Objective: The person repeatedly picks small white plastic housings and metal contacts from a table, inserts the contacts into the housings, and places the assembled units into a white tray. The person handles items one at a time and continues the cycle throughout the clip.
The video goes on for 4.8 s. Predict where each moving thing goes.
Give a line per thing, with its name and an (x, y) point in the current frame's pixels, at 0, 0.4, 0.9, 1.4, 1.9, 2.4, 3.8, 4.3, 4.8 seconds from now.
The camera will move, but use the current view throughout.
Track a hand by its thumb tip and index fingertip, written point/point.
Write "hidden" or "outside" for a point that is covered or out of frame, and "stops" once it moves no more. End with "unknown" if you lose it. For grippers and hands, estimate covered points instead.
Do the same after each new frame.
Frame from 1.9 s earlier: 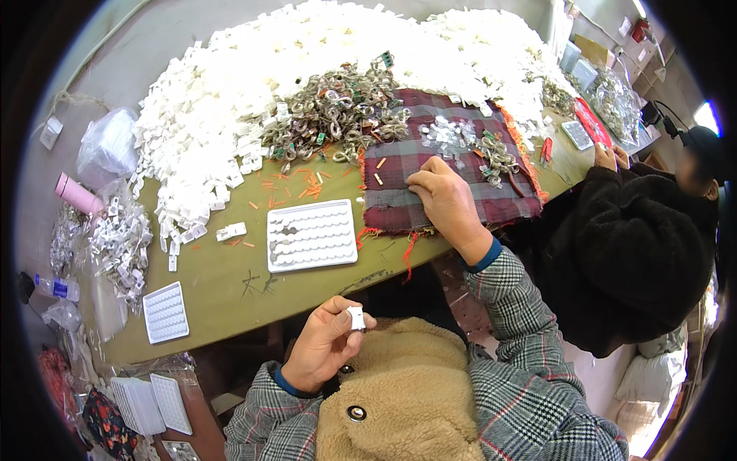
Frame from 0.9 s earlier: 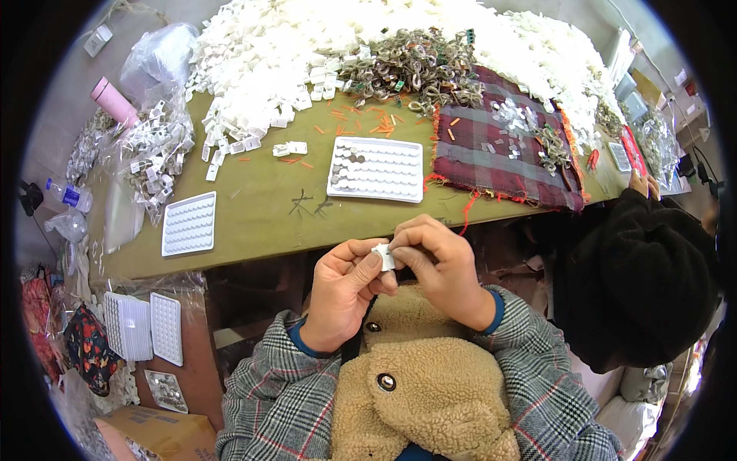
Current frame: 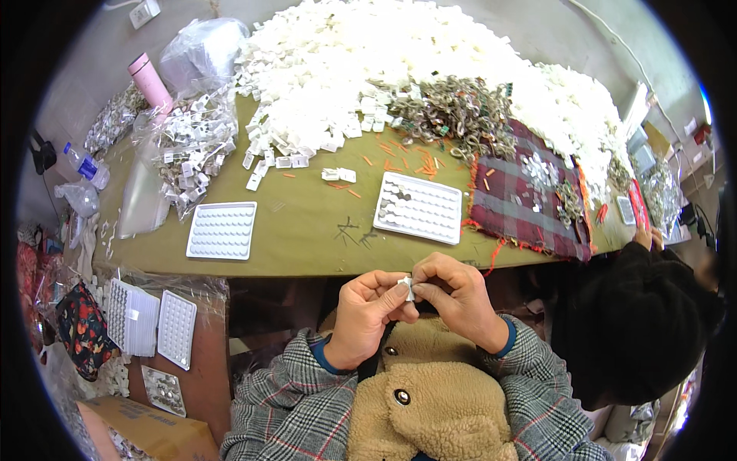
small white plastic housing: (407, 288) (336, 267) (343, 260) (349, 254) (348, 254) (381, 302) (398, 311) (398, 317) (391, 298)
white hinged plastic housing: (339, 175) (335, 175) (351, 247) (364, 248) (362, 245) (401, 295) (414, 292) (426, 309) (410, 290)
coiled wire with green circuit board: hidden hidden hidden (442, 146) (490, 142) (427, 302) (431, 295) (435, 306) (432, 300)
left hand: (400, 285)/(409, 278) (324, 239)/(344, 246) (334, 241)/(359, 247) (360, 249)/(369, 245) (362, 246)/(370, 241) (420, 307)/(408, 293) (428, 303)/(422, 298) (432, 311)/(427, 304) (416, 297)/(418, 283)
right hand: (416, 286)/(419, 281) (353, 190)/(353, 184) (378, 269)/(373, 259) (442, 152)/(449, 150) (486, 152)/(492, 146) (434, 308)/(437, 301) (438, 300)/(432, 292) (442, 301)/(437, 315) (444, 301)/(439, 299)

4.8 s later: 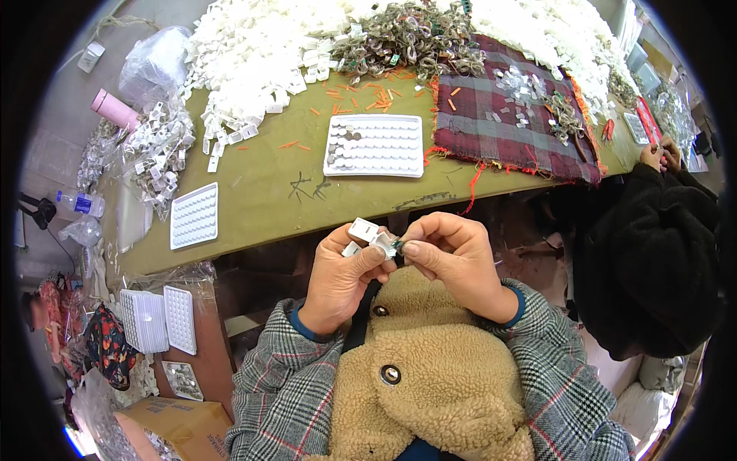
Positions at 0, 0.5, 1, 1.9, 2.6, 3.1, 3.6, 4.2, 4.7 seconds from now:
small white plastic housing: (351, 249) (352, 256) (344, 258) (347, 253) (295, 210) (299, 206) (310, 215) (318, 229) (309, 217)
white hinged plastic housing: (373, 237) (372, 244) (363, 240) (379, 234) (321, 184) (324, 182) (336, 188) (342, 195) (336, 199)
coiled wire with green circuit board: (397, 245) (390, 249) (381, 244) (400, 249) (346, 205) (347, 200) (357, 209) (356, 213) (355, 216)
silver button cell: hidden hidden hidden hidden hidden (347, 135) (343, 190) hidden hidden
left hand: (378, 245)/(383, 229) (379, 252)/(386, 239) (380, 252)/(376, 235) (369, 242)/(379, 233) (307, 192)/(319, 189) (311, 190)/(320, 187) (324, 200)/(333, 192) (337, 214)/(347, 211) (329, 203)/(337, 204)
right hand: (407, 246)/(405, 243) (397, 251)/(397, 252) (394, 267)/(388, 248) (413, 243)/(412, 230) (373, 142)/(370, 132) (372, 144)/(356, 132) (365, 198)/(348, 185) (360, 229)/(335, 202) (368, 167)/(358, 156)

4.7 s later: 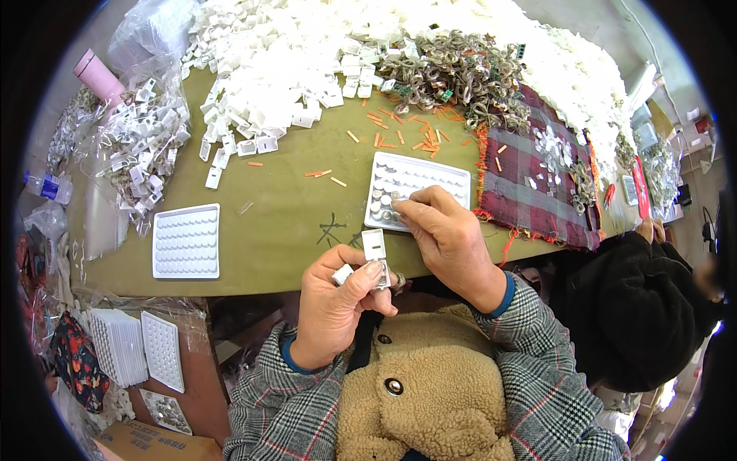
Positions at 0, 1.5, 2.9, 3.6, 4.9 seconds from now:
small white plastic housing: (342, 274) (373, 309) (423, 316) (419, 295) (390, 315)
white hinged plastic housing: (377, 258) (406, 283) (444, 317) (438, 303) (426, 314)
small clear plastic tab: hidden hidden hidden (516, 183) (434, 310)
left hand: (370, 262)/(375, 262) (396, 292)/(406, 284) (432, 306)/(444, 311) (429, 287)/(439, 289) (414, 309)/(428, 296)
right hand: (408, 220)/(400, 207) (415, 325)/(413, 302) (454, 336)/(463, 322) (518, 182)/(520, 184) (437, 316)/(444, 314)

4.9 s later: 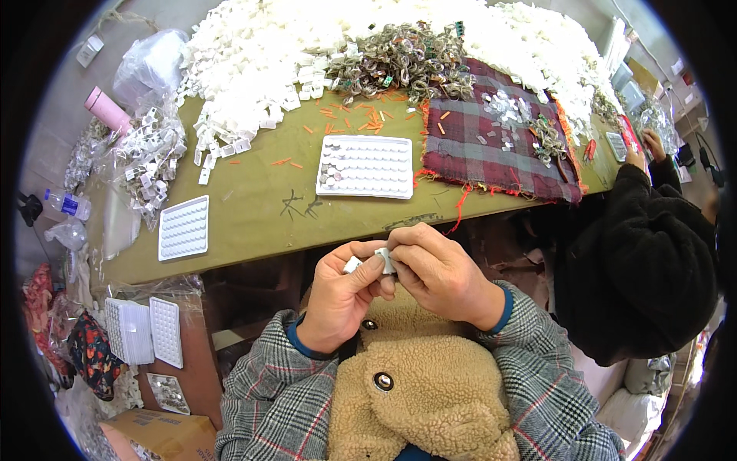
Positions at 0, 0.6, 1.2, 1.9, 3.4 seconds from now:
small white plastic housing: (351, 265) (316, 240) (277, 221) (282, 227) hidden
white hinged plastic housing: (385, 260) (346, 228) (285, 205) (293, 217) hidden
white hinged plastic housing: hidden hidden (288, 125) (298, 190) (323, 198)
left hand: (373, 256)/(388, 246) (333, 227)/(347, 213) (273, 186)/(288, 177) (280, 192)/(305, 189) (312, 208)/(337, 196)
right hand: (396, 263)/(399, 256) (359, 226)/(356, 219) (294, 126)/(299, 122) (324, 192)/(316, 177) (397, 114)/(403, 107)

